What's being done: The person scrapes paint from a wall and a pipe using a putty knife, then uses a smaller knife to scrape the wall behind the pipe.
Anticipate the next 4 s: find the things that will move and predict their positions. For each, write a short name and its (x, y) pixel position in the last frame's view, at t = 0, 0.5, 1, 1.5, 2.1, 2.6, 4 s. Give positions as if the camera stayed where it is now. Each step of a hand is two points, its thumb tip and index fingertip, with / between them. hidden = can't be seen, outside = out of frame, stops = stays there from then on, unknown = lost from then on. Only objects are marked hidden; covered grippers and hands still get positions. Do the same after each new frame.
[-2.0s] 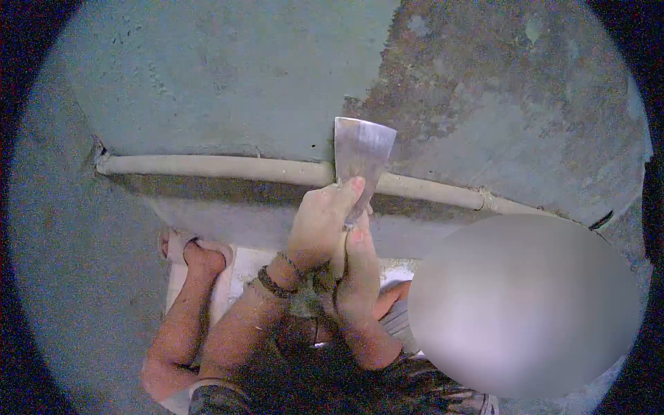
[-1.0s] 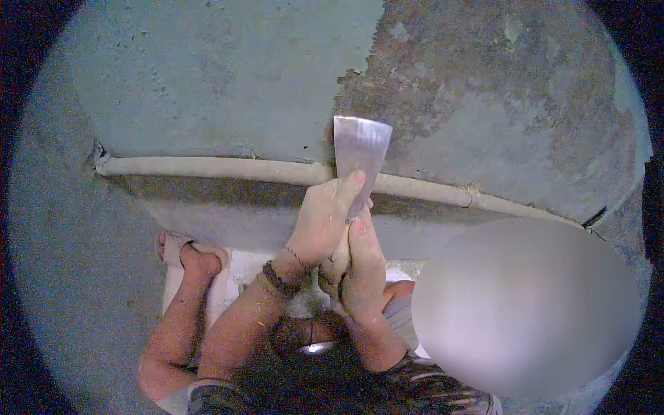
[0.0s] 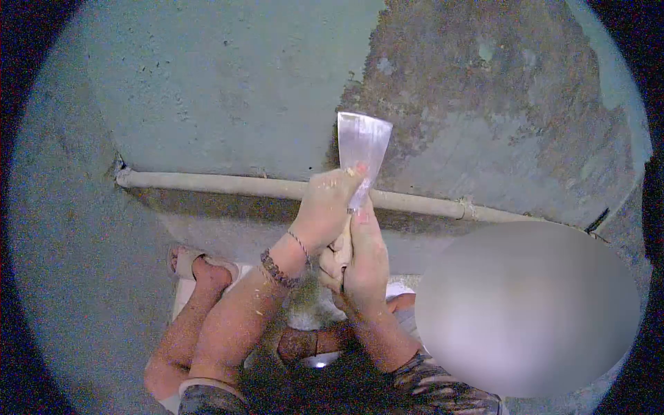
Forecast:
metal putty knife with pale handle: (358, 189) (369, 164) (364, 181) (368, 169) (376, 211) (400, 179) (382, 130)
left hand: (363, 183)/(365, 172) (373, 148)/(373, 149) (381, 164)/(366, 164) (367, 146)/(371, 148) (385, 197)/(416, 176) (414, 160)/(433, 139) (404, 109)/(418, 94)
right hand: (363, 208)/(351, 183) (378, 189)/(360, 170) (373, 198)/(354, 187) (377, 190)/(359, 170) (388, 225)/(367, 206) (404, 209)/(380, 187) (393, 139)/(377, 116)

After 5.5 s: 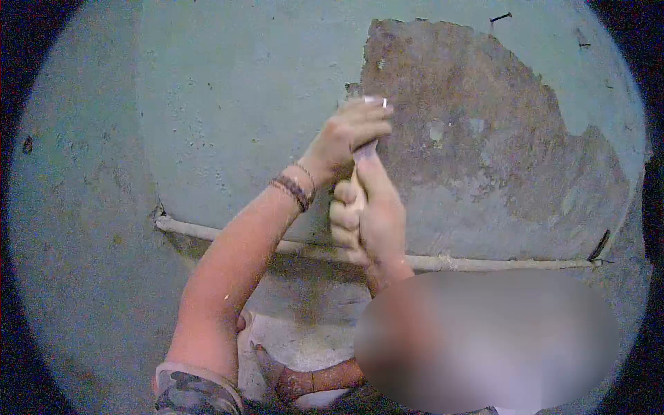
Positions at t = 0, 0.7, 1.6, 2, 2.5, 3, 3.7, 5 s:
metal putty knife with pale handle: (364, 153) (365, 112) (366, 102) (368, 83) (371, 88) (372, 86) (371, 68) (376, 60)
left hand: (376, 133)/(386, 125) (380, 102)/(390, 88) (381, 94)/(392, 82) (384, 79)/(394, 66) (387, 81)/(400, 68) (392, 83)/(403, 65) (390, 65)/(400, 53) (388, 58)/(400, 44)
right hand: (372, 155)/(352, 152) (370, 112)/(355, 122) (367, 101)/(353, 110) (367, 80)/(355, 87) (370, 88)/(358, 96) (368, 86)/(355, 86) (370, 73)/(359, 76) (374, 58)/(365, 63)

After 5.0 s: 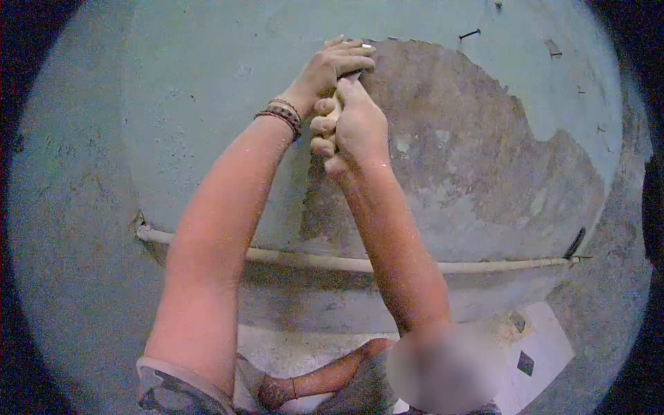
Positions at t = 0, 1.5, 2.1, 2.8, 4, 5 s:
metal putty knife with pale handle: (348, 80) (333, 139) (348, 145) (327, 151) (333, 89) (338, 80)
left hand: (359, 76)/(371, 63) (331, 152)/(337, 173) (352, 159)/(356, 184) (329, 162)/(334, 188) (344, 92)/(350, 116) (347, 87)/(349, 107)
right hand: (345, 79)/(337, 84) (334, 125)/(328, 95) (350, 134)/(344, 103) (330, 131)/(324, 99) (334, 81)/(322, 52) (338, 77)/(340, 66)

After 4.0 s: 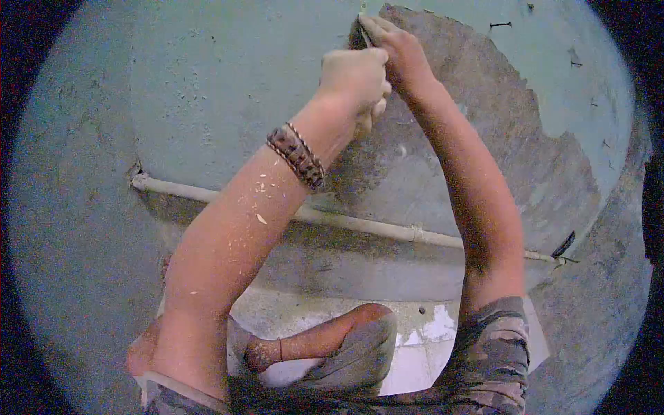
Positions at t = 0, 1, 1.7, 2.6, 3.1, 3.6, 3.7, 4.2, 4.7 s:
metal putty knife with pale handle: (370, 46) (375, 39) (376, 35) (379, 38) (374, 65) (376, 58) (376, 58) (373, 56) (368, 45)
left hand: (385, 50)/(388, 72) (388, 45)/(388, 64) (387, 40)/(389, 62) (391, 49)/(387, 71) (391, 76)/(380, 101) (388, 62)/(390, 88) (387, 65)/(388, 90) (381, 53)/(384, 79) (379, 51)/(384, 74)
right hand: (368, 40)/(360, 11) (372, 37)/(375, 27) (375, 42)/(374, 25) (376, 33)/(377, 12) (374, 54)/(374, 27) (373, 49)/(375, 39) (373, 50)/(376, 37) (367, 42)/(372, 31) (364, 43)/(367, 30)

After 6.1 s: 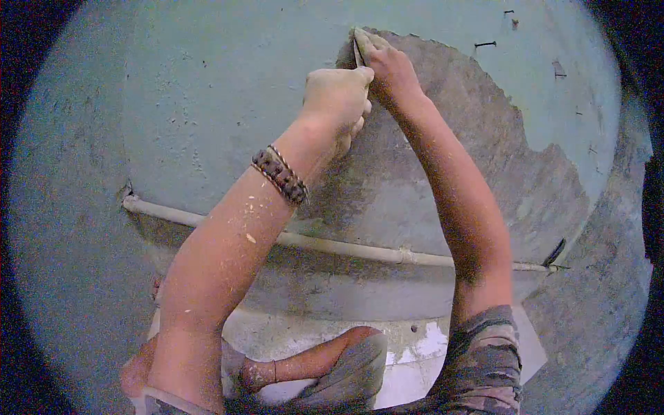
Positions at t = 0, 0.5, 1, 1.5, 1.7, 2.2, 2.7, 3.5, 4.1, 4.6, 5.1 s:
metal putty knife with pale handle: (360, 64) (354, 62) (352, 71) (348, 70) (347, 79) (352, 80) (338, 124) (324, 285) (324, 291) (324, 268) (332, 291)
left hand: (369, 69)/(370, 94) (360, 71)/(361, 93) (361, 83)/(360, 104) (358, 78)/(357, 102) (355, 82)/(356, 105) (362, 83)/(362, 105) (350, 145)/(339, 161) (315, 315)/(309, 307) (276, 259)/(272, 245) (278, 244)/(273, 227) (277, 243)/(272, 229)
right hand: (358, 53)/(362, 41) (353, 61)/(352, 32) (352, 56)/(354, 42) (347, 59)/(350, 50) (349, 65)/(349, 45) (351, 64)/(353, 54) (341, 113)/(338, 83) (303, 309)/(300, 298) (319, 304)/(318, 302) (320, 282)/(321, 271) (319, 304)/(322, 305)

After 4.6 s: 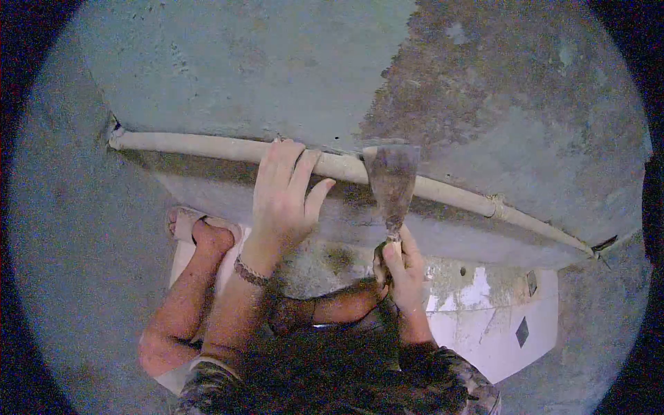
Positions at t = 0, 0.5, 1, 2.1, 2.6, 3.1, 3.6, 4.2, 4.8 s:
metal putty knife with pale handle: (393, 220) (395, 247) (396, 250) (372, 262) (395, 291) (352, 301) (372, 303) (440, 226) (403, 232)
left hand: (322, 180)/(316, 151) (322, 177)/(313, 155) (321, 203)/(307, 155) (291, 190)/(292, 155) (289, 181)/(296, 156) (278, 185)/(282, 157) (284, 189)/(295, 153) (278, 186)/(294, 152) (279, 183)/(290, 153)
right hand: (386, 245)/(388, 221) (375, 264)/(379, 263) (367, 263)/(372, 260) (378, 289)/(388, 277) (397, 299)/(390, 282) (367, 309)/(363, 293) (382, 323)/(382, 313) (438, 239)/(444, 225) (438, 231)/(445, 215)

